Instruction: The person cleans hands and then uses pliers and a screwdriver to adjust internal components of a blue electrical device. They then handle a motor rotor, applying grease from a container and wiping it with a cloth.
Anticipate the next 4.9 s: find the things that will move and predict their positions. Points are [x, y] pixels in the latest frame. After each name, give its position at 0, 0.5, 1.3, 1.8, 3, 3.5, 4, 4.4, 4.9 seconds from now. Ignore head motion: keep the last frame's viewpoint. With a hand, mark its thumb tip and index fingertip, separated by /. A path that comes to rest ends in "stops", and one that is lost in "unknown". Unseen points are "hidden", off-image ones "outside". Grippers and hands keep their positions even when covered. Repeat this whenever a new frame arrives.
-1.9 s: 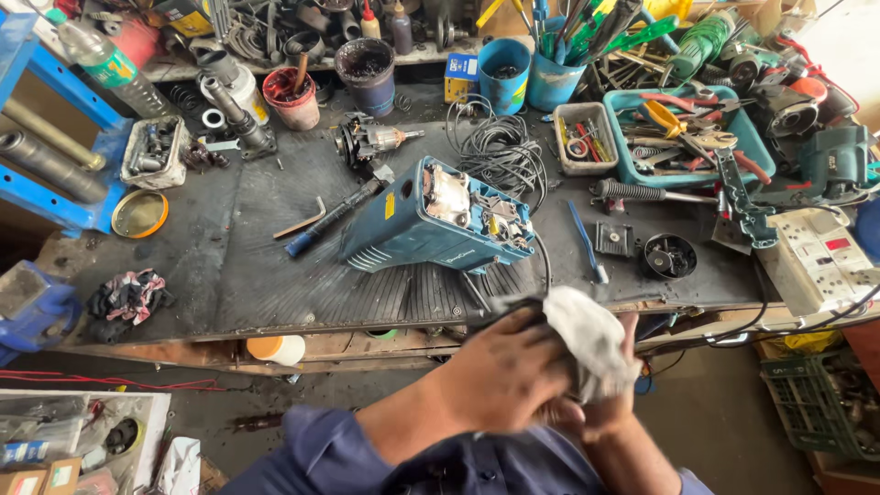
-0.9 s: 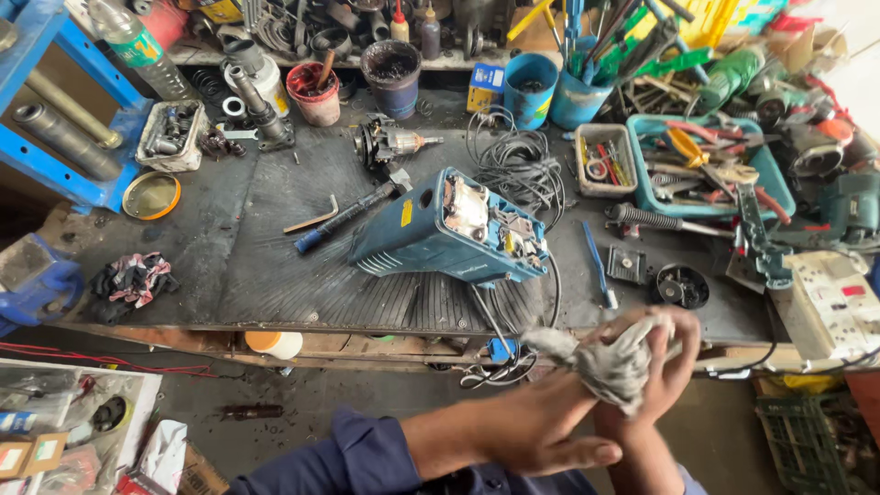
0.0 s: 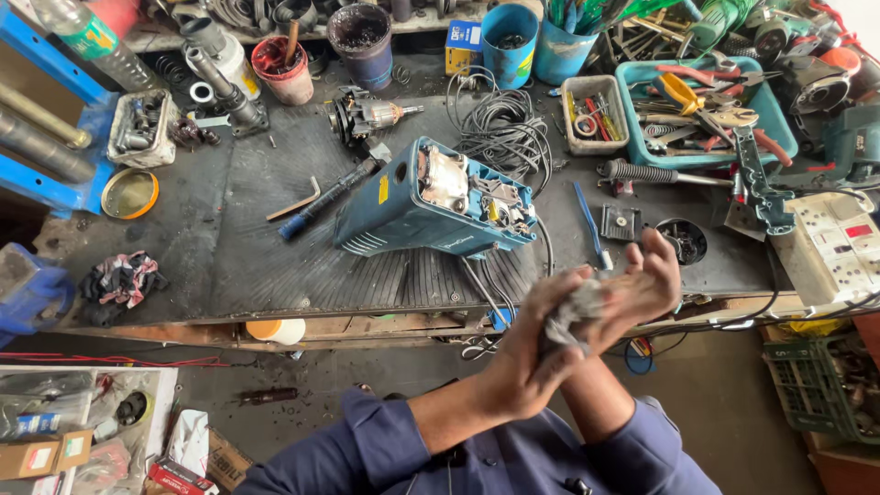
grey-white cloth rag: [571, 316] [560, 315] [381, 295] [226, 253] [252, 253] stops
yellow-handled long-nose pliers: [687, 100] [687, 100] [687, 100] [687, 100] [687, 100] [645, 100] [726, 73] [664, 234] [608, 240]
blue power tool housing: [433, 203] [433, 203] [433, 203] [433, 203] [455, 191] [452, 182] [475, 157] [482, 129] [482, 129]
left hand: [573, 341]/[575, 279] [544, 384]/[544, 271] [374, 303]/[371, 273] [235, 244]/[226, 231] [444, 139]/[426, 100] [427, 141]/[418, 121] [427, 154]/[409, 128] [571, 276]/[577, 266] [542, 232]/[567, 235]
right hand: [604, 299]/[653, 261] [582, 307]/[585, 258] [539, 338]/[436, 349] [406, 282]/[427, 250] [651, 105]/[683, 76] [628, 97]/[644, 71] [710, 48]/[709, 59] [713, 163]/[700, 155] [659, 174]/[645, 172]

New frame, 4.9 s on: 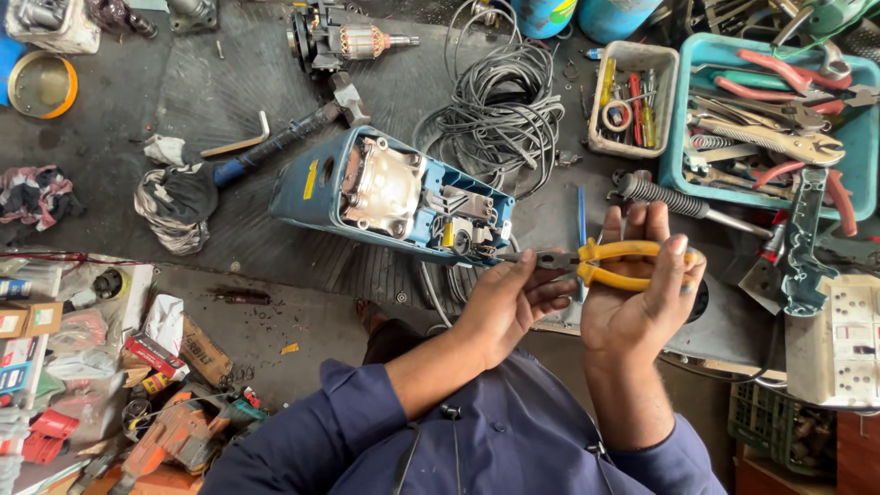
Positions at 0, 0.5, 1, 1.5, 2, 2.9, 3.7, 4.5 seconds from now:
yellow-handled long-nose pliers: [605, 263] [596, 263] [591, 261] [579, 250] [569, 248] [562, 260] [552, 253] [560, 245]
left hand: [522, 252]/[554, 259] [519, 250]/[543, 263] [515, 249]/[537, 264] [537, 267]/[524, 228] [497, 263]/[530, 238] [490, 263]/[493, 238] [488, 258]/[491, 244] [493, 258]/[501, 251]
right hand: [685, 244]/[669, 228] [708, 263]/[659, 227] [703, 262]/[653, 238] [678, 235]/[653, 235] [652, 202]/[644, 212] [660, 213]/[629, 242] [633, 196]/[608, 222] [637, 208]/[625, 191]

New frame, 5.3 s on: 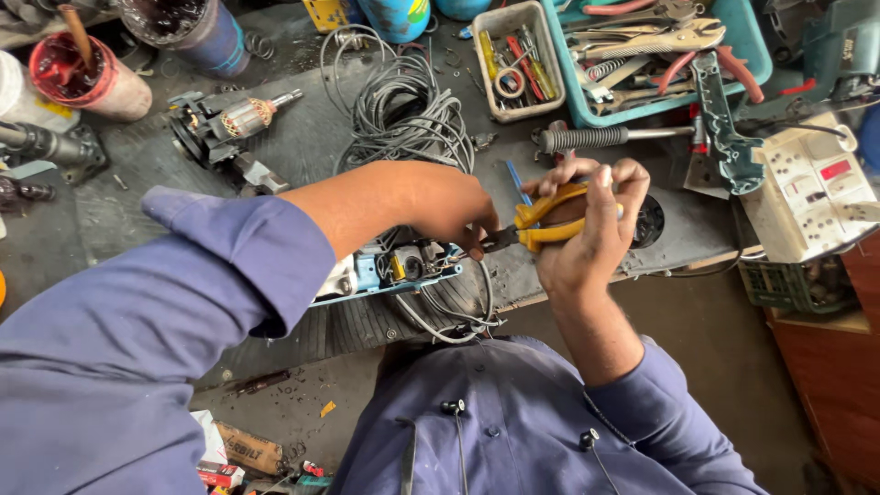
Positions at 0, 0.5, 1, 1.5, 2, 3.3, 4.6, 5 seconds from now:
yellow-handled long-nose pliers: [539, 226] [538, 226] [529, 238] [524, 239] [510, 248] [491, 193] stops
blue power tool housing: [367, 269] [367, 269] [367, 269] [367, 269] [367, 269] [323, 262] [273, 277] [274, 275]
left hand: [479, 264]/[488, 242] [472, 265]/[478, 248] [462, 273]/[478, 253] [471, 273]/[481, 252] [473, 281]/[475, 254] [316, 381]/[310, 374] [281, 345]/[230, 310] [300, 342]/[231, 297]
right hand: [608, 178]/[609, 183] [624, 179]/[594, 193] [610, 198]/[585, 214] [596, 179]/[589, 185] [543, 189]/[563, 199] [432, 300]/[419, 245] [397, 294]/[401, 258] [402, 296]/[391, 248]

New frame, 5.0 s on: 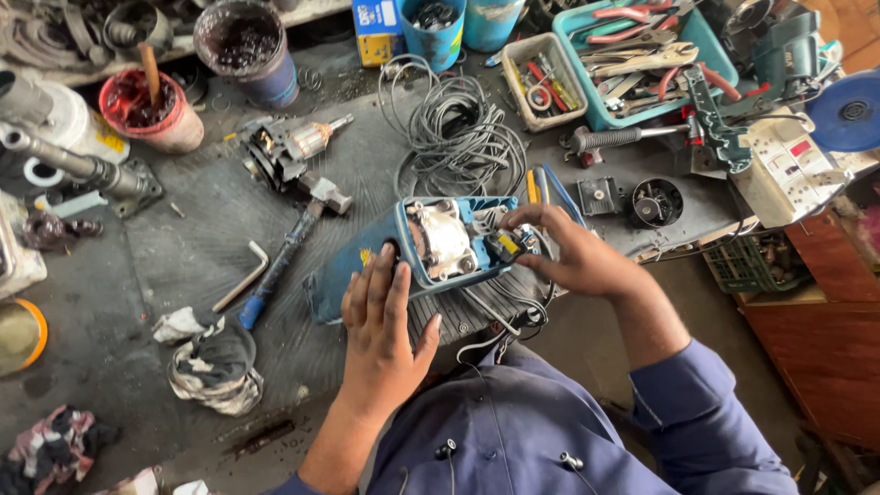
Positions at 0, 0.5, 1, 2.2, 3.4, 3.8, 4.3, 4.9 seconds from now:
blue power tool housing: [424, 249] [432, 244] [454, 231] stops
left hand: [435, 317]/[401, 267] [447, 303]/[407, 256] [486, 265]/[411, 239] [526, 235]/[518, 229] [542, 238]/[525, 202] [523, 219]/[520, 203] [539, 227]/[531, 197] [530, 256]/[517, 218]
right hand: [519, 266]/[511, 221] [517, 274]/[509, 218] [530, 253]/[521, 211] [558, 253]/[562, 235] [533, 261]/[525, 214] [529, 262]/[525, 216] [532, 258]/[517, 216] [547, 265]/[526, 220]

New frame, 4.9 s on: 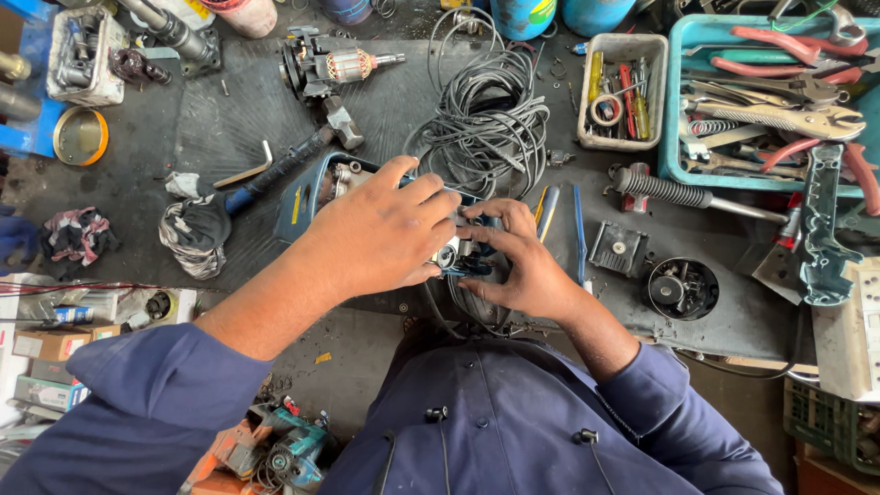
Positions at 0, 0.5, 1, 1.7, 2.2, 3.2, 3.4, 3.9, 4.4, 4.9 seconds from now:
blue power tool housing: [378, 214] [378, 213] [384, 213] [381, 213] [387, 216] [371, 236] [371, 226] [381, 227] [378, 227] [296, 225]
left hand: [429, 271]/[432, 227] [440, 273]/[444, 216] [440, 270]/[444, 217] [434, 269]/[442, 217] [434, 209]/[440, 184] [414, 245]/[415, 222] [416, 240]/[427, 200] [216, 252]/[209, 244] [255, 245]/[240, 209] [296, 219]/[326, 172]
right hand: [466, 291]/[458, 234] [479, 279]/[482, 234] [482, 271]/[484, 251] [499, 255]/[506, 238] [521, 240]/[523, 223] [484, 289]/[490, 285] [492, 282]/[497, 276] [486, 284]/[491, 258] [476, 285]/[488, 275] [508, 112]/[551, 82]

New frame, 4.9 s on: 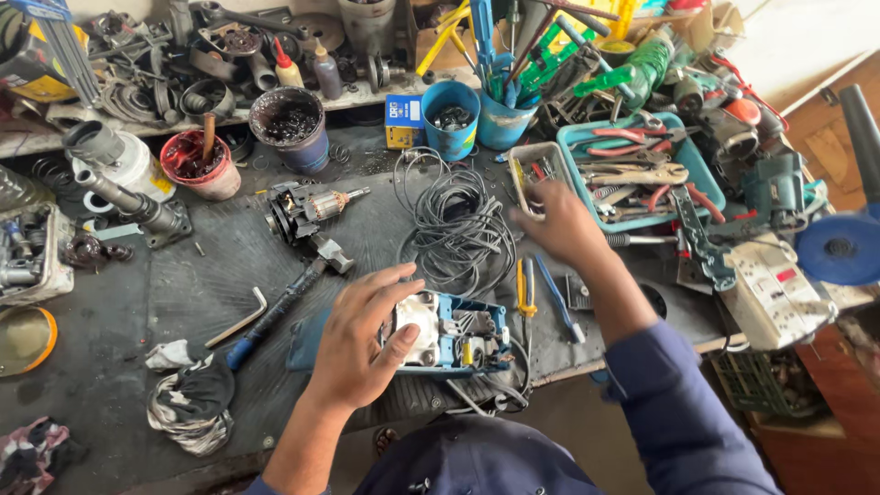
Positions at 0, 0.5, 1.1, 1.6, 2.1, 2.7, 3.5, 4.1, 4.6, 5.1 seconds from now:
green-handled screwdriver: hidden hidden [563, 294] [568, 299] [568, 304] [572, 309] [573, 311] [562, 309] [567, 318] [574, 314]
blue power tool housing: [410, 334] [432, 313] [449, 323] [453, 324] [449, 323] [446, 323] stops
left hand: [417, 327]/[417, 285] [423, 313]/[421, 280] [416, 308]/[415, 285] [418, 308]/[416, 284] [416, 309]/[414, 284] [415, 310]/[412, 285] [412, 307]/[411, 284] [407, 309]/[408, 288] stops
right hand: [508, 210]/[528, 184] [491, 56]/[507, 44] [617, 242]/[610, 263] [629, 264]/[616, 279] [631, 271]/[618, 290] [638, 286]/[623, 303] [633, 305]/[624, 305] [633, 280]/[618, 303] [644, 308]/[631, 330] [637, 308]/[625, 325]

